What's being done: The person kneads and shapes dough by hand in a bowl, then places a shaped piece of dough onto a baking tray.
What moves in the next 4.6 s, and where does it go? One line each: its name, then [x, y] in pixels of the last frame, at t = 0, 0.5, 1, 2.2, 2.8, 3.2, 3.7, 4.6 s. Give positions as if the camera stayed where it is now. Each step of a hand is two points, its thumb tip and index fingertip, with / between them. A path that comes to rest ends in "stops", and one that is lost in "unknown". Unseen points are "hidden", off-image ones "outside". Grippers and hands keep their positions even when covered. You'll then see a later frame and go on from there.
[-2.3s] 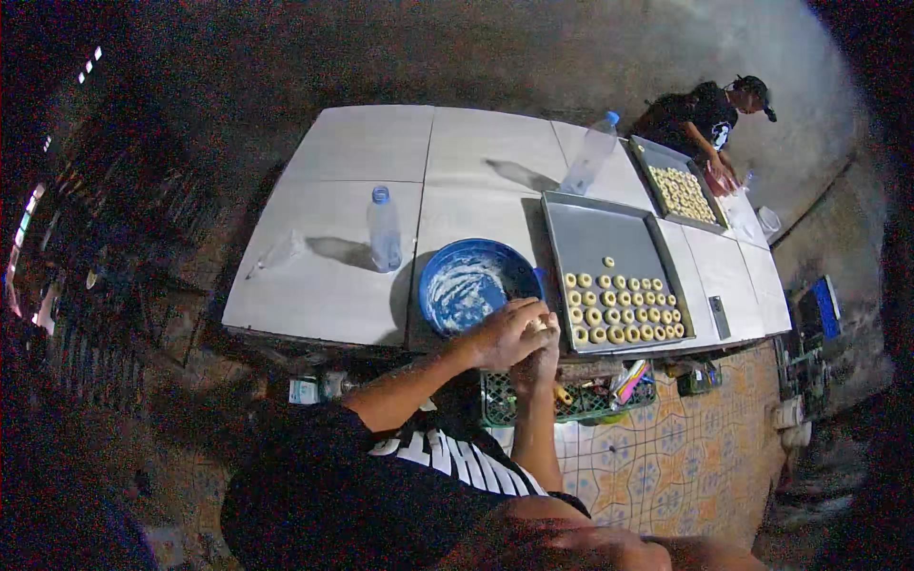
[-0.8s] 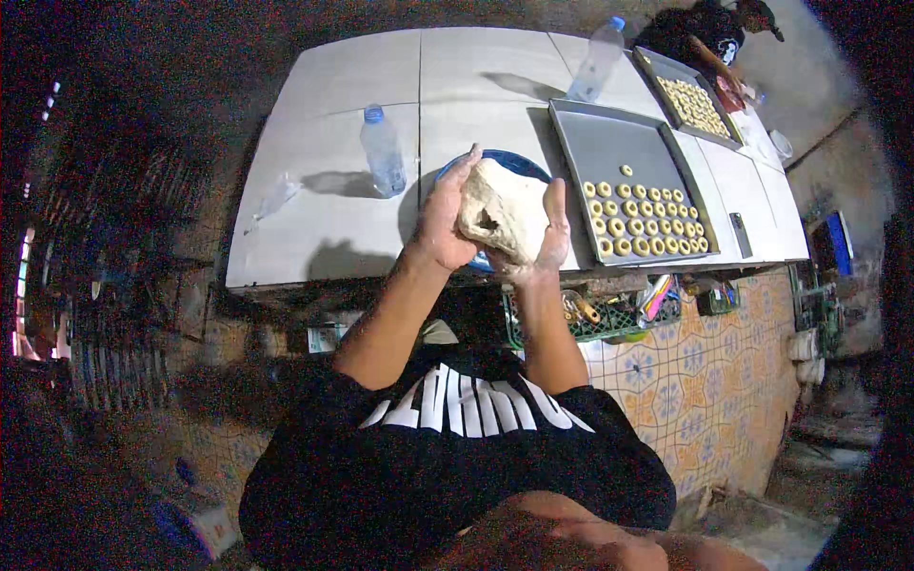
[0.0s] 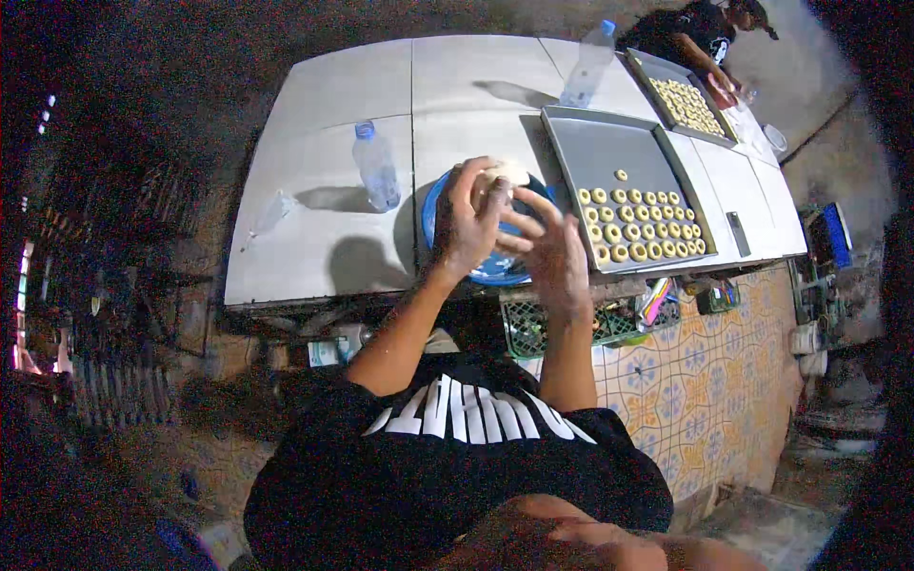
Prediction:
lump of pale dough: [500, 180] [524, 214] [529, 197] [580, 231] [639, 269] [621, 268] [617, 286] [549, 217]
left hand: [512, 190]/[494, 166] [547, 245]/[522, 169] [550, 207]/[535, 169] [610, 224]/[590, 223] [650, 281]/[650, 257] [633, 243]/[629, 265] [618, 237]/[633, 250] [558, 209]/[546, 142]
right hand: [572, 207]/[512, 197] [548, 210]/[534, 200] [546, 219]/[548, 195] [623, 252]/[610, 242] [657, 266]/[642, 257] [650, 264]/[625, 265] [671, 262]/[647, 243] [562, 239]/[549, 195]

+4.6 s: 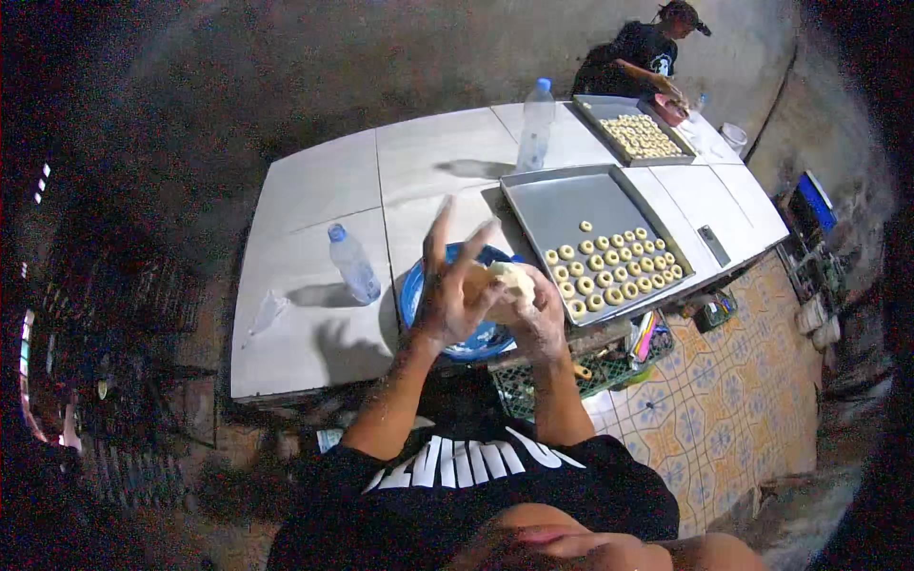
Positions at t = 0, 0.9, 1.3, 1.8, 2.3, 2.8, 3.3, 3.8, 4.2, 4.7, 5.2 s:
lump of pale dough: [507, 287] [533, 247] [540, 251] [524, 235] [514, 222] [486, 249] [449, 303] [425, 281] [422, 229] [437, 219] [464, 261]
left hand: [507, 280]/[487, 222] [536, 256]/[509, 228] [530, 248]/[528, 225] [487, 204]/[502, 203] [526, 226]/[505, 204] [451, 201]/[477, 199] [401, 223]/[450, 231] [374, 222]/[411, 216] [355, 179]/[398, 170] [431, 208]/[441, 187] [448, 218]/[451, 245]
right hand: [520, 305]/[505, 267] [543, 253]/[545, 236] [567, 242]/[537, 248] [604, 216]/[520, 195] [545, 240]/[543, 227] [532, 203]/[491, 200] [527, 262]/[480, 240] [501, 249]/[449, 232] [517, 199]/[453, 180] [521, 238]/[466, 208] [514, 244]/[526, 243]

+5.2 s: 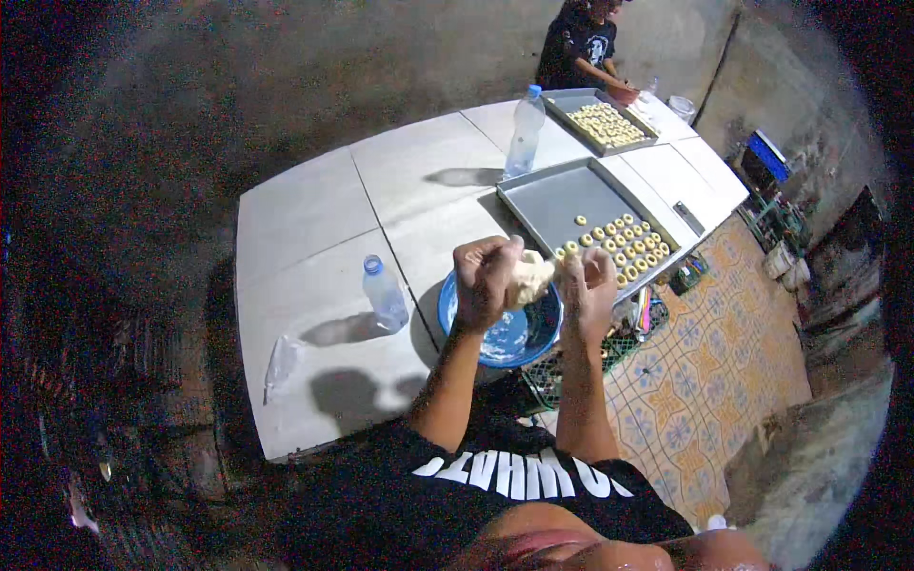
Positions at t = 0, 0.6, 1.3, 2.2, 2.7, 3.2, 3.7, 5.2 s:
lump of pale dough: [527, 278] [539, 275] [483, 261] [524, 243] [561, 251] [568, 256] [542, 264] [530, 231]
left hand: [515, 240]/[518, 265] [513, 260]/[518, 252] [417, 206]/[441, 234] [504, 215]/[524, 225] [551, 238]/[545, 220] [579, 249]/[564, 247] [507, 207]/[531, 237] [521, 225]/[522, 240]
right hand: [568, 256]/[571, 252] [571, 253]/[560, 263] [521, 197]/[513, 225] [544, 233]/[522, 223] [583, 230]/[564, 226] [597, 222]/[577, 229] [566, 214]/[552, 227] [546, 234]/[535, 235]

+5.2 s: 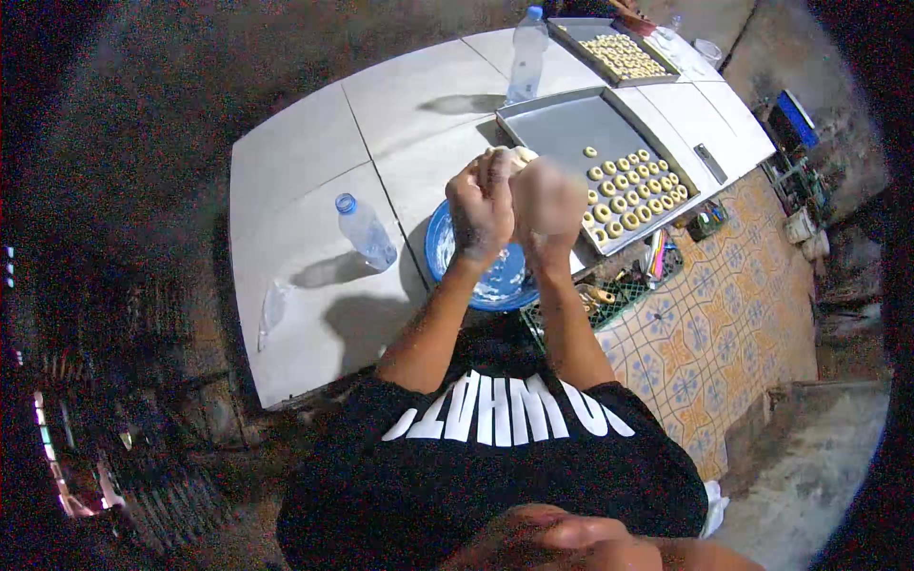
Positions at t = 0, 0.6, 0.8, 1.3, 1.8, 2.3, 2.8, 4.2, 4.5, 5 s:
lump of pale dough: [517, 161] [529, 204] [525, 202] [518, 219] [540, 205] [559, 243] [539, 249] [478, 187] [487, 193] [516, 167]
left hand: [504, 154]/[507, 170] [482, 143]/[526, 153] [468, 157]/[506, 160] [523, 204]/[500, 192] [541, 193]/[524, 180] [557, 190]/[570, 212] [543, 228]/[535, 189] [405, 135]/[466, 139] [415, 141]/[468, 138] [437, 134]/[461, 128]
right hand: [534, 164]/[524, 165] [579, 160]/[524, 158] [597, 166]/[535, 159] [538, 211]/[524, 184] [547, 204]/[556, 188] [615, 202]/[589, 194] [599, 196]/[553, 181] [541, 130]/[489, 139] [554, 131]/[466, 134] [606, 177]/[534, 138]

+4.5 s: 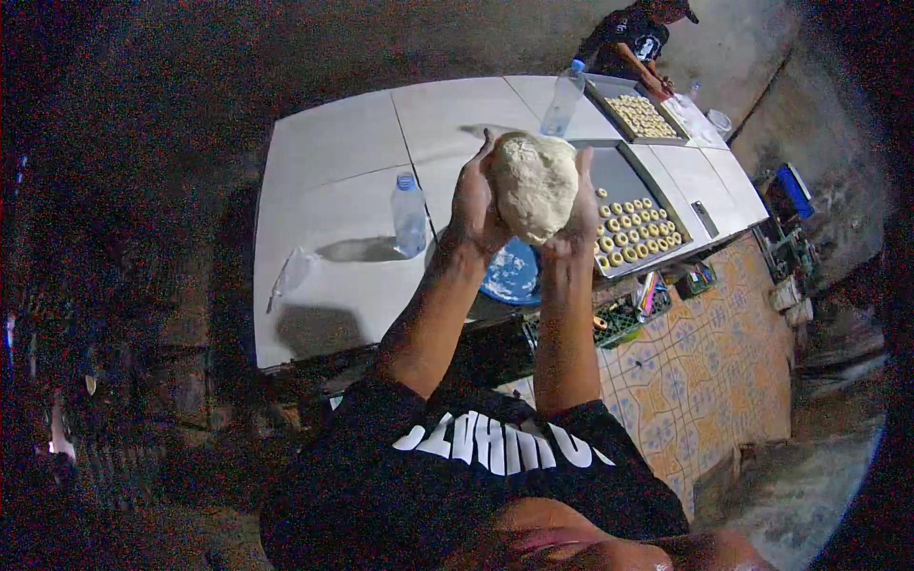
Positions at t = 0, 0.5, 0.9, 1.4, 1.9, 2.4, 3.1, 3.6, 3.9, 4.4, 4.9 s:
lump of pale dough: [536, 186] [559, 171] [534, 200] [592, 195] [551, 230] [552, 196] [522, 182] [559, 240] [564, 243] [560, 212] [551, 218]
left hand: [489, 134]/[531, 140] [508, 132]/[517, 137] [515, 162]/[513, 159] [573, 184]/[571, 185] [528, 172]/[556, 195] [553, 177]/[533, 144] [544, 184]/[526, 155] [555, 247]/[584, 219] [560, 250]/[593, 232] [538, 215]/[552, 191] [543, 217]/[556, 200]
right hand: [591, 149]/[529, 137] [627, 187]/[575, 153] [553, 192]/[538, 187] [597, 193]/[605, 185] [592, 182]/[561, 192] [621, 192]/[569, 166] [557, 198]/[529, 199] [553, 248]/[527, 218] [574, 275]/[537, 241] [555, 245]/[545, 189] [529, 235]/[526, 206]

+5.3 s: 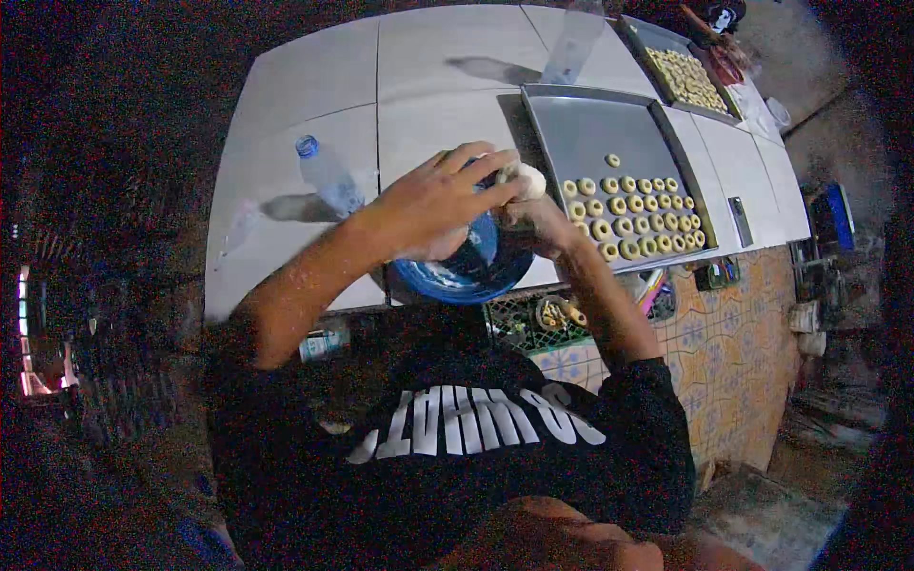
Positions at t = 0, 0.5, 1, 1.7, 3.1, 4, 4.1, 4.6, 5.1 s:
lump of pale dough: [523, 186] [478, 195] [472, 190] [514, 164] [539, 189] [494, 162] [493, 149] [486, 161] [504, 194]
left hand: [464, 208]/[518, 185] [464, 181]/[464, 173] [473, 206]/[480, 218] [479, 213]/[505, 146] [485, 247]/[546, 216] [510, 199]/[514, 186] [513, 185]/[513, 167] [505, 138]/[480, 105] [533, 197]/[511, 170]
right hand: [503, 205]/[495, 198] [470, 226]/[462, 219] [492, 172]/[482, 148] [531, 189]/[530, 136] [514, 226]/[508, 186] [517, 149]/[515, 125] [516, 147]/[512, 119] [592, 199]/[527, 134] [613, 189]/[531, 138]

